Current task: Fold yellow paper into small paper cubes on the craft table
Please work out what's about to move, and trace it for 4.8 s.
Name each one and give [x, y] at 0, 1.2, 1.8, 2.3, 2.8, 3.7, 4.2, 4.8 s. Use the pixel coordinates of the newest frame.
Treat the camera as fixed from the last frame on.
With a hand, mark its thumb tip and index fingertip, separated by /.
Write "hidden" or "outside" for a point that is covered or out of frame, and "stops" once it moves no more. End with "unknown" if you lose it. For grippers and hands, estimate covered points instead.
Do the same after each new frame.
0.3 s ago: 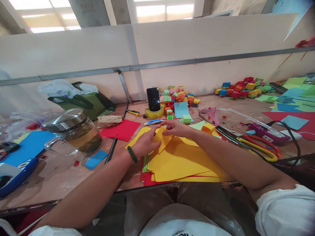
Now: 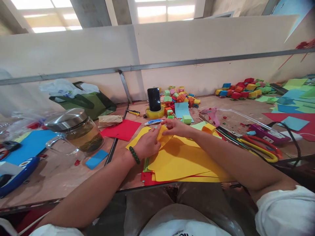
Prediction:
small creased yellow paper: [164, 137] [166, 135] [163, 138] [164, 136] [166, 144] [165, 142] [166, 139] [166, 130]
right hand: [162, 134]/[160, 126] [168, 139]/[166, 134] [168, 140]/[167, 130] [164, 131]/[166, 130] [166, 141]/[167, 141] [168, 144]/[169, 142] [165, 132]/[165, 134] [171, 122]/[172, 123]

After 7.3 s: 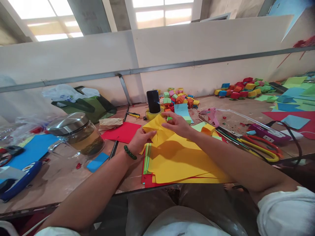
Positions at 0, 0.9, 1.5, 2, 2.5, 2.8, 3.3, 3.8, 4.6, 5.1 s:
small creased yellow paper: [159, 129] [160, 123] [158, 121] [158, 122] [150, 119] [158, 125] [157, 127] [156, 131] [158, 129] [161, 125]
left hand: [159, 131]/[158, 129] [159, 130]/[158, 126] [157, 128]/[152, 125] [161, 131]/[158, 126] [156, 129]/[152, 123] [161, 131]/[160, 129] [156, 133]/[158, 126] [154, 125]/[159, 129] [162, 133]/[161, 137] [155, 132]/[157, 119]
right hand: [163, 125]/[159, 116] [161, 127]/[162, 126] [160, 128]/[163, 113] [160, 131]/[161, 120] [169, 123]/[169, 115] [162, 129]/[161, 127] [166, 127]/[160, 126] [169, 128]/[161, 132] [162, 130]/[168, 132] [164, 123]/[170, 124]

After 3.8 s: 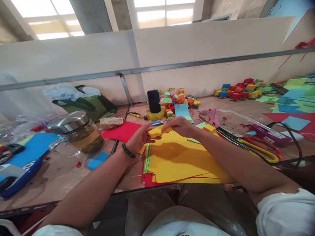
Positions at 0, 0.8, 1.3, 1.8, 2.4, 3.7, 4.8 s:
small creased yellow paper: [157, 131] [158, 129] [161, 125] [156, 130] [149, 125] [161, 131] [165, 130]
left hand: [155, 125]/[160, 129] [162, 132]/[162, 136] [155, 131]/[157, 119] [159, 129]/[157, 127] [156, 125]/[152, 123] [157, 128]/[159, 129] [159, 128]/[156, 126]
right hand: [170, 128]/[161, 132] [163, 129]/[168, 132] [165, 122]/[171, 124] [159, 132]/[165, 134] [156, 132]/[151, 125] [173, 127]/[178, 130] [164, 127]/[160, 124]

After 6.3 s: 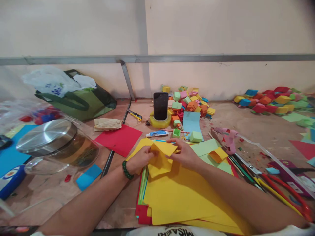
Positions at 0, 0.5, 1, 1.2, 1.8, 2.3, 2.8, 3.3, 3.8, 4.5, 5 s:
small creased yellow paper: [161, 158] [161, 167] [162, 162] [162, 165] [163, 158] [163, 161] [163, 161] [165, 165] [165, 171] [166, 171] [166, 174]
left hand: [164, 157]/[163, 157] [160, 162]/[158, 162] [156, 158]/[158, 155] [158, 159]/[159, 159] [157, 157]/[155, 156] [157, 159]/[159, 159] [159, 161]/[161, 160] [162, 160]/[159, 160] [164, 162]/[166, 157] [161, 163]/[165, 160] [159, 166]/[161, 164]
right hand: [164, 155]/[165, 144] [166, 158]/[166, 154] [168, 155]/[170, 151] [166, 157]/[167, 153] [172, 152]/[169, 154] [173, 155]/[166, 161] [172, 158]/[165, 159] [170, 163]/[163, 152] [171, 158]/[164, 150] [170, 158]/[163, 147] [166, 159]/[159, 148]

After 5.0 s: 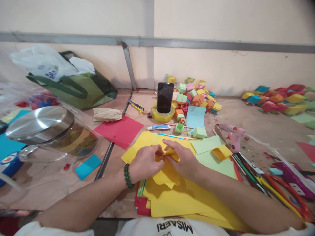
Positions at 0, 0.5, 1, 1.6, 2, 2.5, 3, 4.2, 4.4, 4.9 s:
small creased yellow paper: [167, 168] [169, 169] [166, 157] [166, 160] [166, 161] [169, 160] [166, 159] [169, 169] stops
left hand: [160, 160]/[162, 159] [161, 157]/[161, 160] [164, 148]/[163, 148] [160, 150]/[157, 153] [158, 147]/[164, 150] [164, 156]/[170, 149] [168, 160]/[161, 155] [163, 153]/[170, 153] [164, 150]/[168, 154] [161, 152]/[169, 153]
right hand: [168, 154]/[162, 143] [169, 151]/[169, 138] [167, 149]/[167, 148] [173, 150]/[168, 151] [175, 150]/[172, 152] [178, 153]/[174, 150] [179, 153]/[173, 158] [173, 155]/[172, 159] [173, 152]/[172, 155] [172, 154]/[167, 156]

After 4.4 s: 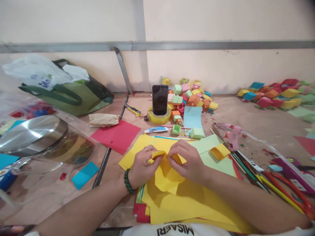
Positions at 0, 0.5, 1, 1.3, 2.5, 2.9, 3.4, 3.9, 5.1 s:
left hand: [161, 154]/[165, 158] [158, 156]/[167, 157] [158, 156]/[166, 155] [162, 160]/[168, 158] [164, 165]/[170, 155] [159, 157]/[165, 155] [163, 160]/[164, 156] [161, 158]/[160, 164] [153, 154]/[164, 153]
right hand: [170, 155]/[169, 158] [169, 158]/[163, 161] [171, 155]/[168, 160] [170, 155]/[168, 159] [173, 155]/[169, 156] [171, 155]/[168, 155] [169, 156]/[170, 158] [166, 157]/[168, 161] [169, 152]/[164, 154]

